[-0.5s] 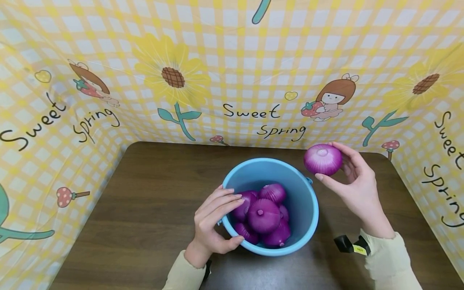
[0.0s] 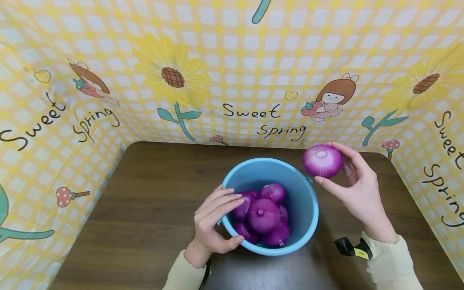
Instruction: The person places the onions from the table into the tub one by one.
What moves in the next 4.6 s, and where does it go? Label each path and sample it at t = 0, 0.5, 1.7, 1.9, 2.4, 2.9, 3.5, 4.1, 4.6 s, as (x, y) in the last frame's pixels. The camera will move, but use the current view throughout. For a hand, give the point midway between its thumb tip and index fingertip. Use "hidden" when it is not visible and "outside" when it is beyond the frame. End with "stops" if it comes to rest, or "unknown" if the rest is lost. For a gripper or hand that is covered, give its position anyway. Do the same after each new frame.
purple onion: (323, 161) (322, 164) (313, 176) (311, 179) (304, 186) (302, 190) (295, 201) (290, 210) (290, 210)
right hand: (316, 161) (315, 165) (306, 178) (302, 182) (295, 186) (293, 190) stops

